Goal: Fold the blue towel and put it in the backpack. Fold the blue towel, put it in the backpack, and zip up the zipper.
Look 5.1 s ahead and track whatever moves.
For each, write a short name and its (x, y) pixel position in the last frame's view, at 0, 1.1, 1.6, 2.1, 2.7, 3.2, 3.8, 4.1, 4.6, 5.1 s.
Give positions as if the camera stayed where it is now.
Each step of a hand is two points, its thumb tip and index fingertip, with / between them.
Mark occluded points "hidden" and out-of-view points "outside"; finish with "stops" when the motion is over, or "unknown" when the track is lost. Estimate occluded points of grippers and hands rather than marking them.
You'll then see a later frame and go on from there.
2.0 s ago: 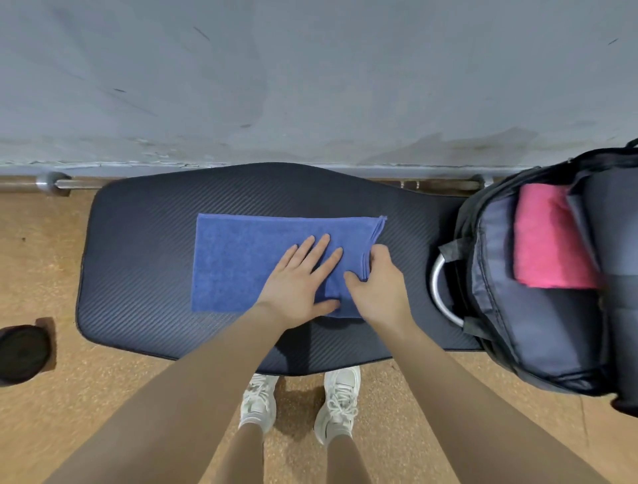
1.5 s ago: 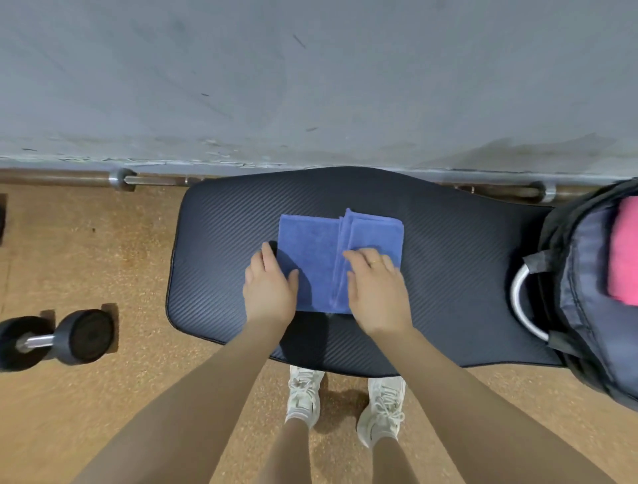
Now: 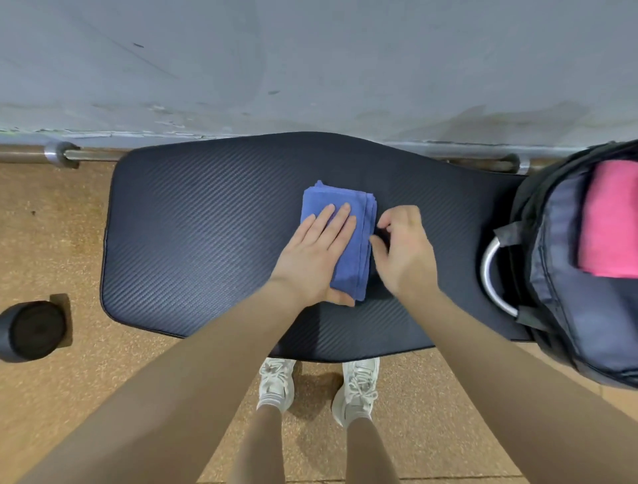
blue towel: (339, 242) (490, 302) outside outside outside (632, 309) (632, 309) (632, 309) hidden hidden
gray backpack: (583, 264) (583, 264) outside (627, 242) outside outside outside stops
left hand: (358, 293)/(350, 209) (478, 415)/(563, 263) outside outside outside (609, 316)/(617, 260) unknown
right hand: (375, 231)/(378, 225) (517, 216)/(509, 244) outside outside outside outside unknown

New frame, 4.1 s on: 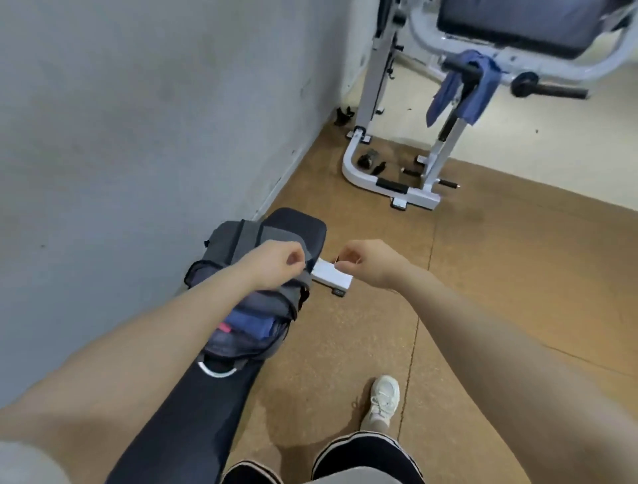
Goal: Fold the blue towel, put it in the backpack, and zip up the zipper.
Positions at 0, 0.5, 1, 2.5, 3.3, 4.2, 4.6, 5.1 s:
blue towel: (471, 85) (471, 85) (471, 85) (476, 51) (486, 114) (375, 291) (280, 382) (167, 474)
left hand: (303, 262)/(303, 265) (480, 164)/(477, 168) (505, 91)/(504, 94) (463, 19)/(469, 11) (523, 62)/(528, 69) (416, 268)/(435, 258) (259, 460)/(268, 457) outside
right hand: (335, 261)/(341, 261) (514, 170)/(510, 175) (521, 105)/(518, 107) (474, 9)/(475, 9) (513, 47)/(524, 42) (367, 218)/(368, 229) (250, 308)/(248, 317) (167, 420)/(182, 416)

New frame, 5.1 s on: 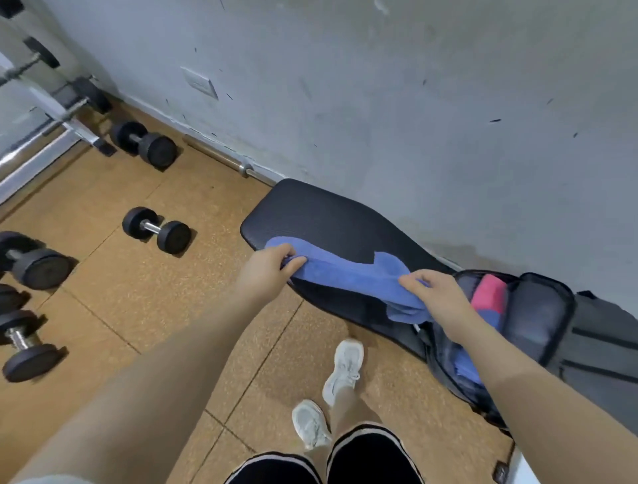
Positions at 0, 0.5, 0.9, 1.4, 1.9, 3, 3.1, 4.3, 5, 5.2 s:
blue towel: (347, 276) (336, 267) (341, 262) (334, 254) (327, 257) (298, 232) (301, 236) (316, 244) (333, 243) (337, 250)
left hand: (299, 253)/(290, 263) (314, 217)/(301, 220) (328, 209)/(320, 208) (286, 233)/(278, 236) (282, 248)/(279, 250) (298, 237)/(297, 244) (320, 255)/(317, 264) (382, 280)/(387, 273) (401, 313)/(408, 298) (398, 339)/(417, 322)
right hand: (398, 278)/(400, 291) (387, 252)/(391, 248) (391, 231)/(390, 237) (310, 225)/(311, 221) (298, 217)/(299, 217) (352, 225)/(352, 227) (367, 244)/(368, 249) (412, 269)/(406, 268) (442, 244)/(438, 241) (457, 254)/(453, 249)

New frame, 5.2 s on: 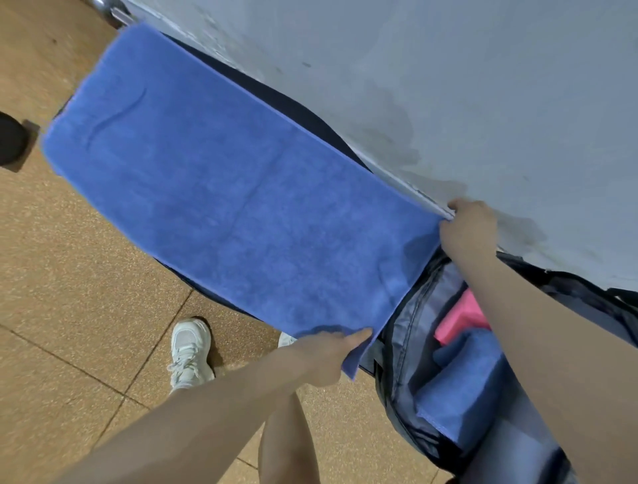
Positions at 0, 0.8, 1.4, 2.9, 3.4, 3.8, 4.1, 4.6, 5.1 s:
blue towel: (244, 200) (207, 212) (155, 166) (245, 213) (260, 222) (253, 207) (263, 190) (261, 202) (251, 214)
left hand: (337, 362)/(370, 328) (35, 123)/(40, 115) (57, 143)/(39, 155) (274, 317)/(266, 320) (236, 118)/(259, 103) (240, 94)/(226, 85) (244, 107)/(253, 72) (166, 225)/(181, 192) (165, 242)/(175, 227)
right hand: (455, 221)/(449, 207) (134, 55)/(136, 67) (151, 33)/(133, 31) (365, 204)/(363, 197) (375, 203)/(369, 210) (381, 193)/(381, 190) (361, 167)/(386, 160) (300, 284)/(338, 272) (280, 305)/(288, 301)

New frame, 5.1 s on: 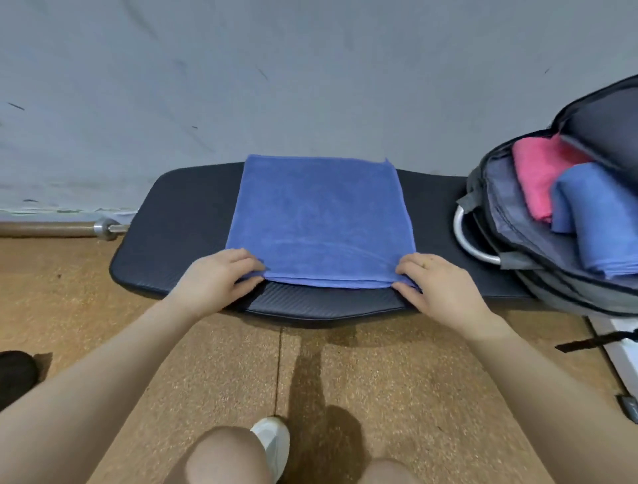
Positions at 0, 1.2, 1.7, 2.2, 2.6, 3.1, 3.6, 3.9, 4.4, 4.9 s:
blue towel: (321, 220) (317, 237) (306, 271) (312, 246) (318, 245) (306, 243) (309, 243) (305, 242) (304, 238) (294, 238)
left hand: (263, 277)/(261, 274) (231, 329)/(247, 286) (202, 307)/(210, 316) (215, 201)/(210, 225) (234, 192)/(232, 207) (269, 224)/(267, 197) (296, 225)/(269, 192) (354, 248)/(343, 207) (356, 238)/(349, 198) (248, 231)/(220, 234)
right hand: (396, 286)/(400, 277) (398, 321)/(391, 274) (412, 316)/(429, 332) (393, 202)/(393, 228) (398, 201)/(402, 218) (290, 222)/(310, 196) (385, 230)/(396, 229) (379, 229)/(384, 234) (359, 208)/(360, 187) (328, 209)/(320, 204)

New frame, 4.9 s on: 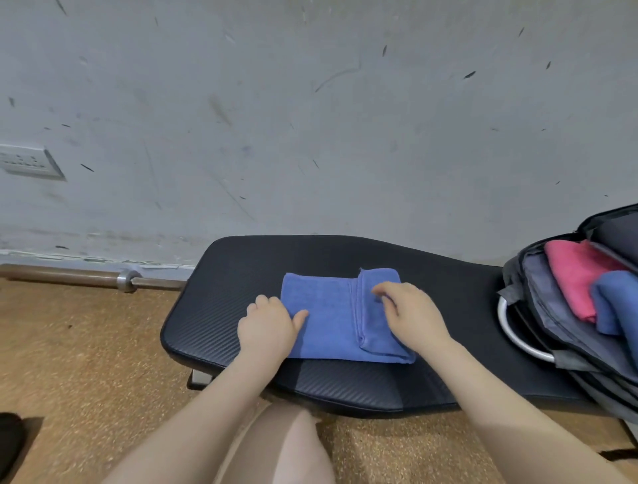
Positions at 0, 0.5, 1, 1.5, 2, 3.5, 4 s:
blue towel: (344, 316) (339, 320) (364, 320) (366, 323) (371, 309) outside outside
gray backpack: (583, 304) (583, 304) (583, 304) (583, 304) (583, 304) outside outside
left hand: (304, 307)/(273, 306) (316, 288)/(308, 288) (372, 336)/(367, 298) (379, 371)/(378, 290) (375, 301)/(383, 282) outside outside
right hand: (387, 293)/(374, 286) (346, 334)/(352, 297) (369, 309)/(383, 283) (391, 329)/(378, 324) (391, 328)/(380, 318) outside outside

